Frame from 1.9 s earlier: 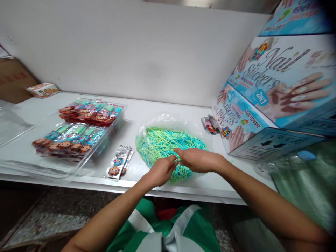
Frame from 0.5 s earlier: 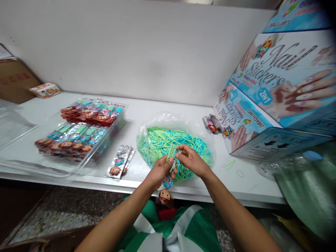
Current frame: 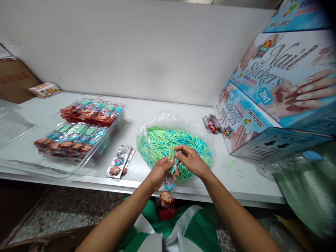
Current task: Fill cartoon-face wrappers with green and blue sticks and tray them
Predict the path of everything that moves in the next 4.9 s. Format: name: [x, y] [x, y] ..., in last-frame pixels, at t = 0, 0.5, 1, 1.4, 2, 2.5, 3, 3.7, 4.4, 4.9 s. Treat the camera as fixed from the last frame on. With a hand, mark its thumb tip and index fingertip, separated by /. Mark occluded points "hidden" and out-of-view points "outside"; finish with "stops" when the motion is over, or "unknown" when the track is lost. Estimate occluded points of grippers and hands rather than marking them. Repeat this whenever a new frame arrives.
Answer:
cartoon-face wrapper: [169, 186] [169, 187] [169, 188] [169, 188] [168, 188] [166, 186] [163, 180] [164, 161] [49, 127] [53, 134]
bunch of green and blue sticks: [173, 155] [174, 156] [174, 156] [175, 156] [175, 159] [175, 159] [170, 160] [167, 154] [55, 119] hidden
left hand: [175, 159]/[178, 163] [176, 160]/[179, 164] [177, 160]/[179, 165] [177, 161]/[180, 165] [177, 161]/[179, 168] [176, 162]/[178, 167] [172, 158]/[172, 166] [171, 162]/[168, 149] [63, 124]/[47, 120] [64, 134]/[58, 128]
right hand: [176, 154]/[175, 152] [176, 155]/[176, 156] [176, 154]/[175, 155] [177, 155]/[176, 156] [175, 154]/[174, 156] [177, 152]/[174, 151] [198, 136]/[193, 135] [180, 151]/[179, 154] [183, 150]/[183, 151] [181, 151]/[182, 152]

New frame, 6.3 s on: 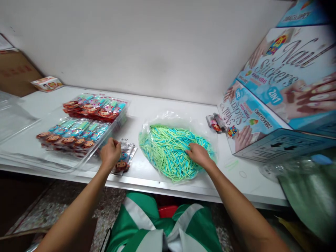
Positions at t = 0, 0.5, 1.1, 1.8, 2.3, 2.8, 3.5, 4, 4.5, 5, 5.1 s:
cartoon-face wrapper: [122, 157] [123, 153] [132, 157] [178, 170] [167, 174] [165, 173] [166, 166] [167, 158] [176, 161] [168, 181] [168, 180]
bunch of green and blue sticks: hidden hidden hidden hidden hidden [193, 144] [187, 145] [178, 152] [178, 156] [176, 151] [173, 148]
left hand: [120, 143]/[117, 144] [122, 138]/[120, 137] [130, 142]/[130, 139] [178, 150]/[177, 150] [169, 155]/[169, 151] [167, 153]/[168, 153] [175, 153]/[172, 152] [173, 155]/[171, 157] [178, 162]/[176, 162] [180, 157]/[178, 162] [176, 154]/[177, 158]
right hand: [188, 150]/[190, 149] [191, 143]/[192, 145] [186, 146]/[187, 146] [185, 140]/[183, 144] [189, 148]/[190, 147] [191, 145]/[192, 145] [185, 148]/[184, 152] [181, 158]/[184, 159] [185, 162]/[173, 149] [177, 140]/[175, 142] [180, 141]/[177, 143]

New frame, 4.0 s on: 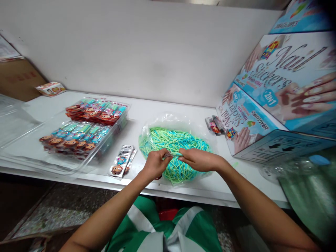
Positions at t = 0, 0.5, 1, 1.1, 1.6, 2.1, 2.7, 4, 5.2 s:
cartoon-face wrapper: [166, 160] [174, 162] [167, 182] [166, 181] [168, 183] [167, 185] [166, 185] [166, 185] [163, 167]
bunch of green and blue sticks: [176, 154] [176, 158] [174, 153] [172, 149] [174, 154] [174, 154] [176, 156] [177, 158] [166, 149]
left hand: [171, 156]/[170, 159] [177, 164]/[174, 164] [178, 158]/[177, 164] [175, 155]/[175, 160] [176, 157]/[176, 162] [177, 158]/[177, 163] [178, 160]/[179, 165] [178, 161]/[181, 167] [168, 154]/[170, 154]
right hand: [179, 160]/[183, 160] [183, 163]/[172, 151] [175, 142]/[174, 144] [178, 143]/[175, 145] [180, 153]/[179, 155] [178, 153]/[177, 157] [179, 149]/[177, 153] [179, 153]/[178, 154] [175, 153]/[175, 154]

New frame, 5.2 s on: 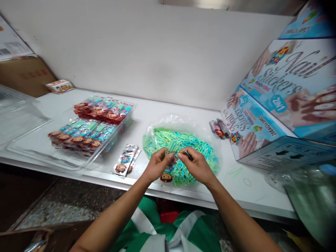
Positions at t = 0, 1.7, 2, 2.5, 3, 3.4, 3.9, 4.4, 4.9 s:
cartoon-face wrapper: [169, 168] [68, 126] [73, 129] [66, 129] stops
cartoon-face wrapper: [125, 160] [125, 160] [125, 160] [127, 158] [125, 159] [127, 148] [143, 161] [170, 171] [185, 169]
bunch of green and blue sticks: hidden hidden hidden hidden hidden hidden [191, 142] [191, 149] [191, 148]
left hand: [174, 156]/[175, 155] [76, 124]/[64, 118] [81, 130]/[75, 127] [133, 152]/[127, 151] [124, 149]/[121, 149] [122, 140]/[119, 138] [141, 147]/[138, 146] [174, 156]/[173, 156] [187, 156]/[185, 156]
right hand: [181, 154]/[181, 155] [187, 148]/[186, 148] [186, 149]/[185, 149] [187, 150]/[184, 152] [205, 151]/[202, 154] [189, 154]/[189, 151] [189, 144]/[189, 147] [190, 139]/[191, 141] [192, 143]/[192, 141]

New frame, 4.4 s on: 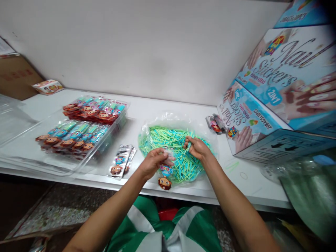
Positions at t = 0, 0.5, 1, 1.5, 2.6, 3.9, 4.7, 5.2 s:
cartoon-face wrapper: [166, 171] [182, 167] [179, 171] [168, 157] [167, 169] [173, 163] [172, 183] [175, 182]
bunch of green and blue sticks: [187, 146] [187, 146] [188, 148] [178, 159] [183, 148] [179, 156] [175, 155] [176, 154]
left hand: [169, 155]/[168, 155] [183, 154]/[181, 154] [179, 153]/[178, 152] [171, 144]/[167, 146] [178, 157]/[175, 158] [179, 163]/[178, 167] [180, 161]/[180, 163] [179, 159]/[182, 162]
right hand: [186, 136]/[187, 138] [188, 140]/[188, 138] [190, 142]/[189, 142] [177, 162]/[181, 167] [183, 153]/[183, 155] [181, 161]/[177, 155] [179, 155]/[180, 157] [182, 155]/[181, 156]

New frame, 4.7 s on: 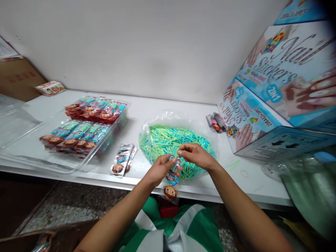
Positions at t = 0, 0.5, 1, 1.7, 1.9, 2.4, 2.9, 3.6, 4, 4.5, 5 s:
cartoon-face wrapper: [172, 180] [174, 178] [174, 179] [174, 180] [175, 180] [174, 182] [174, 183] [173, 182] [172, 180] [168, 166] [167, 163]
bunch of green and blue sticks: [175, 153] [176, 152] [176, 153] [176, 154] [176, 154] [177, 156] [179, 159] [178, 161] [178, 157] [171, 147] [168, 146]
single green stick: hidden hidden hidden hidden hidden hidden hidden hidden hidden [196, 141] [185, 150]
left hand: [179, 158]/[180, 161] [179, 157]/[182, 160] [179, 158]/[181, 160] [180, 158]/[181, 161] [180, 158]/[182, 160] [181, 160]/[183, 164] [181, 161]/[185, 163] [180, 160]/[185, 161] [180, 160]/[182, 162] [172, 152]/[173, 154] [169, 151]/[170, 153]
right hand: [179, 152]/[180, 155] [182, 153]/[181, 154] [181, 152]/[180, 153] [179, 151]/[180, 152] [181, 152]/[181, 154] [181, 151]/[181, 153] [180, 152]/[179, 154] [182, 154]/[181, 155] [179, 149]/[178, 152] [202, 132]/[200, 133] [176, 149]/[176, 153]

